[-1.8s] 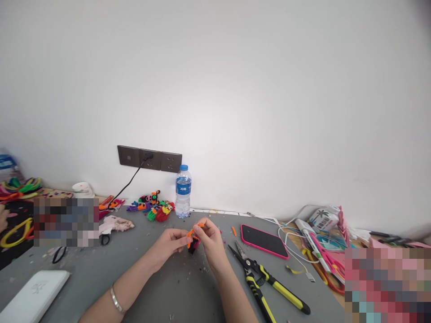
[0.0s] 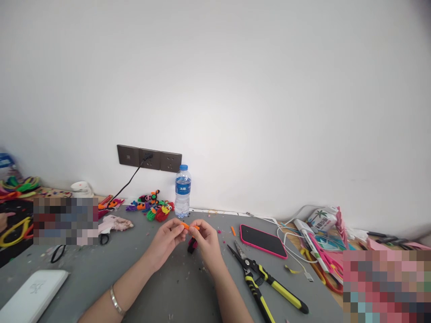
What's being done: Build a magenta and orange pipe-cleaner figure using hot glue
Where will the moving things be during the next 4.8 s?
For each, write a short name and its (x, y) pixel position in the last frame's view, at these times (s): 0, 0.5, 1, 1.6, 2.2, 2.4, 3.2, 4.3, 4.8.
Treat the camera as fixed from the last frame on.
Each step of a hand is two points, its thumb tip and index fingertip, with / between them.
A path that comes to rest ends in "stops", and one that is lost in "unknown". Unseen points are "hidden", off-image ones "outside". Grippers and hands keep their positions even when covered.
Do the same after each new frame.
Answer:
left hand: (185, 224)/(184, 228) (186, 231)/(185, 230) (185, 231)/(185, 233) (185, 232)/(187, 236) (182, 230)/(183, 235) (180, 227)/(181, 232) (189, 234)/(190, 229) (186, 225)/(185, 230) (185, 225)/(183, 227)
right hand: (191, 226)/(190, 229) (191, 226)/(190, 234) (191, 226)/(190, 233) (188, 227)/(189, 233) (191, 225)/(193, 231) (194, 223)/(195, 227) (191, 226)/(192, 219) (194, 223)/(195, 227) (191, 225)/(194, 225)

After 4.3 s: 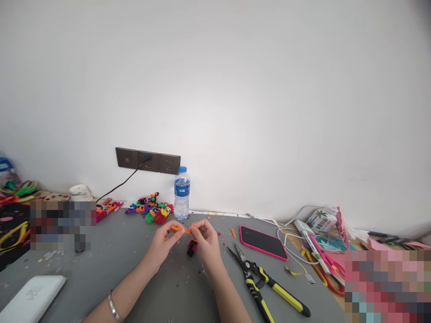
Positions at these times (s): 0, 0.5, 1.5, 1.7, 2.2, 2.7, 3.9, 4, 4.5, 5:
left hand: (185, 228)/(184, 233) (184, 228)/(182, 230) (186, 230)/(182, 233) (187, 231)/(184, 235) (190, 238)/(188, 241) (190, 237)/(188, 238) (186, 232)/(186, 237) (186, 232)/(186, 238) (187, 231)/(185, 234) (185, 229)/(183, 228)

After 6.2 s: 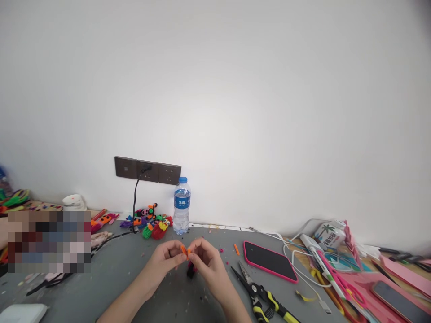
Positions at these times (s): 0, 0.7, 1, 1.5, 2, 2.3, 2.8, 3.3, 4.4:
orange pipe-cleaner piece: (186, 252) (187, 253) (187, 252) (187, 259) (189, 261) (189, 257) (187, 251) stops
left hand: (189, 252)/(187, 256) (189, 253)/(186, 255) (190, 253)/(188, 255) (193, 260)/(189, 263) (192, 261)/(192, 267) (190, 255)/(192, 261) (189, 253)/(191, 257) (188, 254)/(187, 259) (188, 251)/(187, 259)

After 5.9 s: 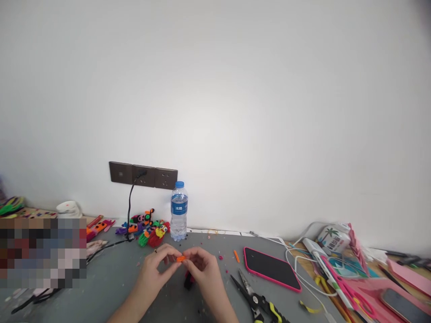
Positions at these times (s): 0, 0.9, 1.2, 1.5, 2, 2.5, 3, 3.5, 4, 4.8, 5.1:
orange pipe-cleaner piece: (181, 258) (180, 260) (181, 259) (183, 260) (184, 261) (183, 263) (186, 272) (185, 259) stops
left hand: (179, 259)/(181, 260) (181, 257)/(181, 265) (181, 255)/(182, 261) (182, 258)/(181, 262) (180, 260)/(181, 265) (182, 262)/(182, 267) (186, 271)/(184, 278) (180, 255)/(180, 255) (179, 252)/(180, 256) (182, 254)/(182, 259) (182, 254)/(181, 254)
right hand: (182, 259)/(182, 258) (182, 262)/(183, 269) (183, 265)/(184, 266) (186, 263)/(186, 265) (187, 263)/(187, 262) (185, 261)/(185, 265) (186, 272)/(187, 275) (188, 261)/(191, 262) (182, 263)/(187, 266) (187, 258)/(185, 260) (189, 260)/(186, 262)

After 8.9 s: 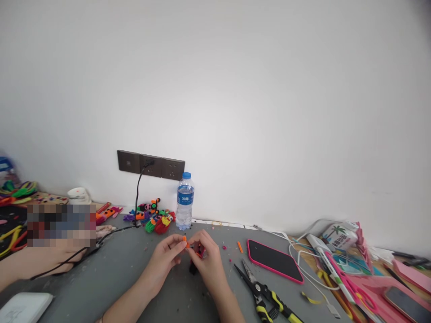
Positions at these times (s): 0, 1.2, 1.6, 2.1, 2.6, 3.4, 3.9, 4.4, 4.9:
left hand: (186, 240)/(185, 243) (187, 240)/(187, 243) (188, 241)/(186, 246) (188, 242)/(187, 240) (186, 240)/(185, 242) (187, 246)/(187, 247) (185, 247)/(187, 249) (184, 247)/(185, 253) (183, 244)/(184, 249)
right hand: (189, 246)/(188, 249) (191, 242)/(186, 241) (191, 241)/(189, 244) (192, 241)/(189, 239) (188, 242)/(188, 246) stops

